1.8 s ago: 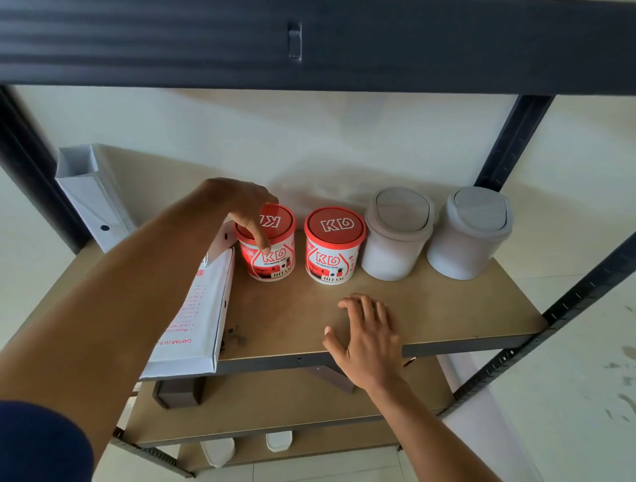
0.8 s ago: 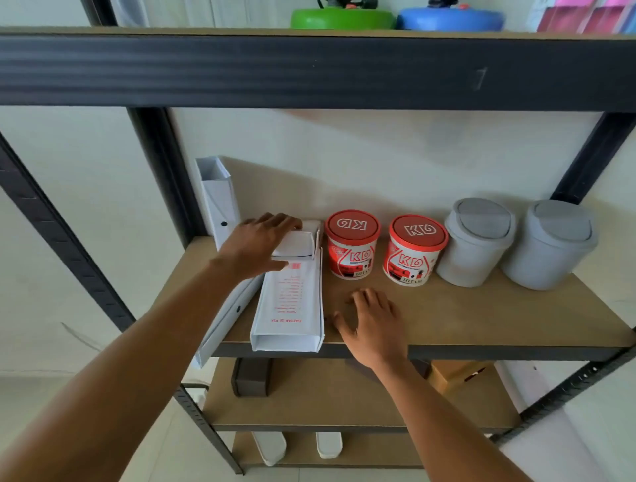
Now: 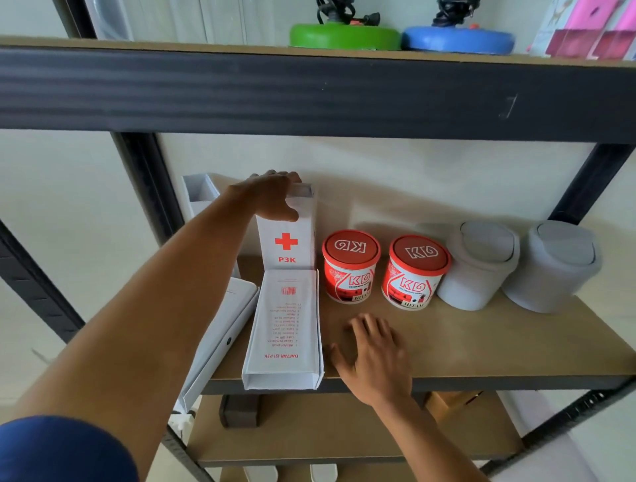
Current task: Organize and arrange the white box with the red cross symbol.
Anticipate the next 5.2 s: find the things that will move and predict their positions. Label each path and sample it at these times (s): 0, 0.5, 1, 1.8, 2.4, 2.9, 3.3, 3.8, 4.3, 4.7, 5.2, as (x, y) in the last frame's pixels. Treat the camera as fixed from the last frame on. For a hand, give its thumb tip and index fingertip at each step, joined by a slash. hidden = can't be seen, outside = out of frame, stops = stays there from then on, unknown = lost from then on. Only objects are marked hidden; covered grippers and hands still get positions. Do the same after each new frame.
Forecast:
white first aid box with red cross: (287, 231) (286, 196) stops
white first aid box with red cross: (284, 327) (284, 327) (293, 313) (289, 262) (304, 261) stops
white first aid box with red cross: (204, 196) (204, 196) (204, 196) (204, 196) (209, 232) (212, 238) (215, 238) (210, 234) (213, 238) (191, 199) (191, 199)
white first aid box with red cross: (219, 333) (219, 333) (219, 333) (219, 333) (219, 333) (219, 333) (219, 333) (219, 333) (219, 333) (219, 333) (204, 329)
left hand: (295, 214)/(298, 181) (336, 381)/(325, 302) (295, 368)/(302, 320) (304, 243)/(306, 197) (186, 235)/(204, 182) (231, 212)/(230, 193) (238, 196)/(225, 188) (237, 192)/(206, 193) (245, 193)/(211, 166) (229, 300)/(218, 273) (184, 413)/(196, 350)
right hand: (335, 343)/(351, 332) (337, 345)/(351, 329) (338, 346)/(349, 332) (337, 344)/(350, 332) (275, 350)/(284, 337) (276, 350)/(289, 338) (275, 349)/(288, 336) (276, 350)/(288, 337) (276, 351)/(289, 337) (275, 353)/(290, 342) (272, 348)/(291, 341)

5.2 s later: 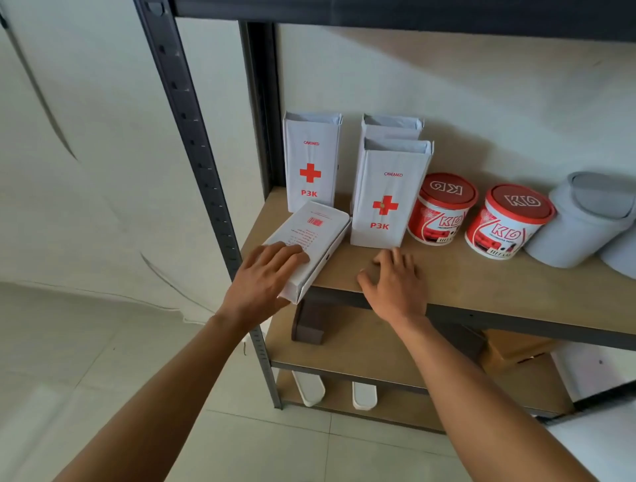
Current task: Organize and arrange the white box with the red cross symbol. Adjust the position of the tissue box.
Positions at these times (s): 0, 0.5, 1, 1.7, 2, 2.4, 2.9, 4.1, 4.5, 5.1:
white first aid box with red cross: (301, 246) (314, 197) (312, 195) (316, 200) (310, 196) (310, 196) (310, 196) hidden hidden hidden
dark brown woven tissue box: (311, 322) (311, 322) (311, 322) (311, 322) (311, 322) (311, 322) (311, 322) (330, 331) (330, 335) (326, 327)
left hand: (290, 307)/(305, 257) (311, 206)/(339, 161) (331, 166)/(342, 132) (347, 182)/(338, 147) (357, 181)/(353, 123) (342, 343)/(333, 330) (324, 357)/(293, 332) (321, 350)/(325, 321) (330, 355)/(312, 325) (306, 353)/(298, 346)
right hand: (362, 270)/(377, 268) (363, 270)/(377, 267) (362, 270)/(377, 265) (362, 271)/(377, 266) (361, 272)/(377, 267) (352, 332)/(353, 328) (342, 366)/(343, 354) (353, 345)/(362, 331) (357, 343)/(362, 330) (305, 313)/(326, 297)

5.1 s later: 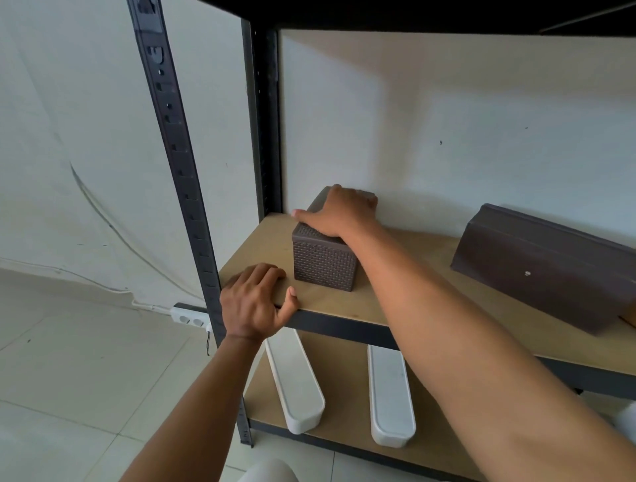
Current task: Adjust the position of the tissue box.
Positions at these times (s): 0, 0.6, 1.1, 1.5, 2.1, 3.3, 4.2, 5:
dark brown woven tissue box: (332, 241) (353, 234) (343, 224) (331, 220) stops
dark brown woven tissue box: (545, 266) (545, 266) (545, 266) (545, 266) (531, 260) (526, 277) (517, 268) (516, 268)
left hand: (291, 283)/(279, 279) (290, 282)/(278, 279) (290, 283)/(278, 280) (295, 286)/(282, 280) (461, 323)/(427, 282) (462, 322)/(411, 285) (462, 322)/(411, 282) (461, 322)/(411, 288)
right hand: (295, 209)/(333, 200) (357, 238)/(349, 203) (344, 237)/(334, 202) (380, 240)/(383, 204) (531, 248)/(575, 217) (513, 297)/(564, 270) (512, 238)/(518, 244) (505, 260)/(509, 231)

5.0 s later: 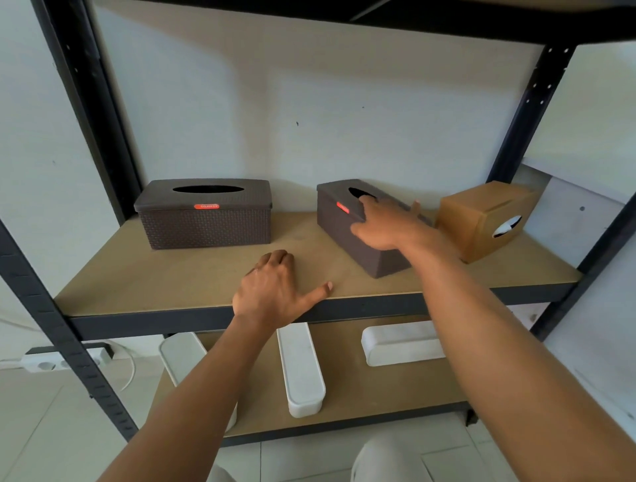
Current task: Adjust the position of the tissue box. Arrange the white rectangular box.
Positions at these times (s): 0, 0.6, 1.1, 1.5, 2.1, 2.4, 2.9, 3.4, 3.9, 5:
dark brown woven tissue box: (370, 227) (352, 216) (352, 215) (352, 215) (352, 215) (352, 215) (352, 215) (352, 215) (352, 215) hidden
tan woven tissue box: (485, 220) (485, 220) (485, 220) (485, 220) (480, 206) (463, 206) (461, 208) (466, 210) (462, 220) hidden
left hand: (330, 282)/(290, 263) (331, 281)/(290, 262) (340, 283)/(323, 271) (453, 295)/(431, 262) (456, 291)/(430, 261) (456, 291)/(429, 260) (456, 289)/(431, 257) (456, 291)/(429, 263) (446, 337)/(446, 328) (388, 341)/(374, 327)
right hand: (360, 221)/(361, 197) (385, 223)/(360, 200) (430, 221)/(436, 190) (461, 258)/(499, 240) (455, 228)/(473, 213) (429, 206)/(447, 196) (428, 220)/(437, 195) (429, 219)/(456, 191) (475, 310)/(480, 299) (419, 387)/(422, 372)

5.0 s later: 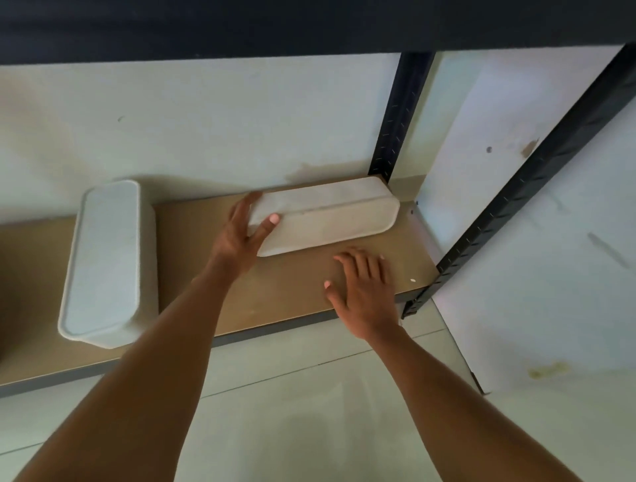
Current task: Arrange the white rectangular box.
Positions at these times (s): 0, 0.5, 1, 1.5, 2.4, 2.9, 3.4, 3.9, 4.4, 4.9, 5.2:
long white lidded container: (109, 263) (109, 263) (109, 263) (111, 265) (125, 252) (139, 243) (161, 239) stops
left hand: (277, 218)/(262, 198) (272, 181)/(250, 208) (266, 188)/(245, 188) (145, 262)/(61, 238) (87, 288)/(116, 211) (126, 280)/(144, 207) outside outside outside (25, 307)/outside (23, 309)/outside
right hand: (330, 282)/(341, 260) (331, 280)/(341, 259) (330, 281)/(340, 260) (225, 306)/(237, 281) (225, 306)/(240, 280) (222, 306)/(239, 281) (67, 364)/(85, 328) (61, 367)/(83, 330) (60, 368)/(82, 331) stops

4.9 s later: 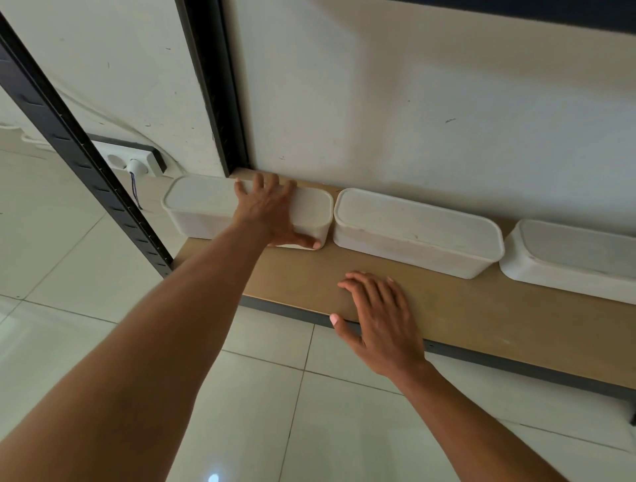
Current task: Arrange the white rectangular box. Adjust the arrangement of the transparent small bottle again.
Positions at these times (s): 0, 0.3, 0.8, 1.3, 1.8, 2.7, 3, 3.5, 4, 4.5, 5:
long white lidded container: (247, 211) (252, 208) (268, 205) (273, 205) (273, 205) (273, 205) (273, 205) (273, 205) hidden hidden hidden
left hand: (318, 250)/(292, 189) (316, 251)/(298, 187) (329, 250)/(311, 172) (342, 230)/(338, 193) unknown
right hand: (336, 312)/(345, 287) (336, 312)/(345, 287) (336, 312)/(345, 286) (356, 293)/(358, 272) outside outside outside unknown

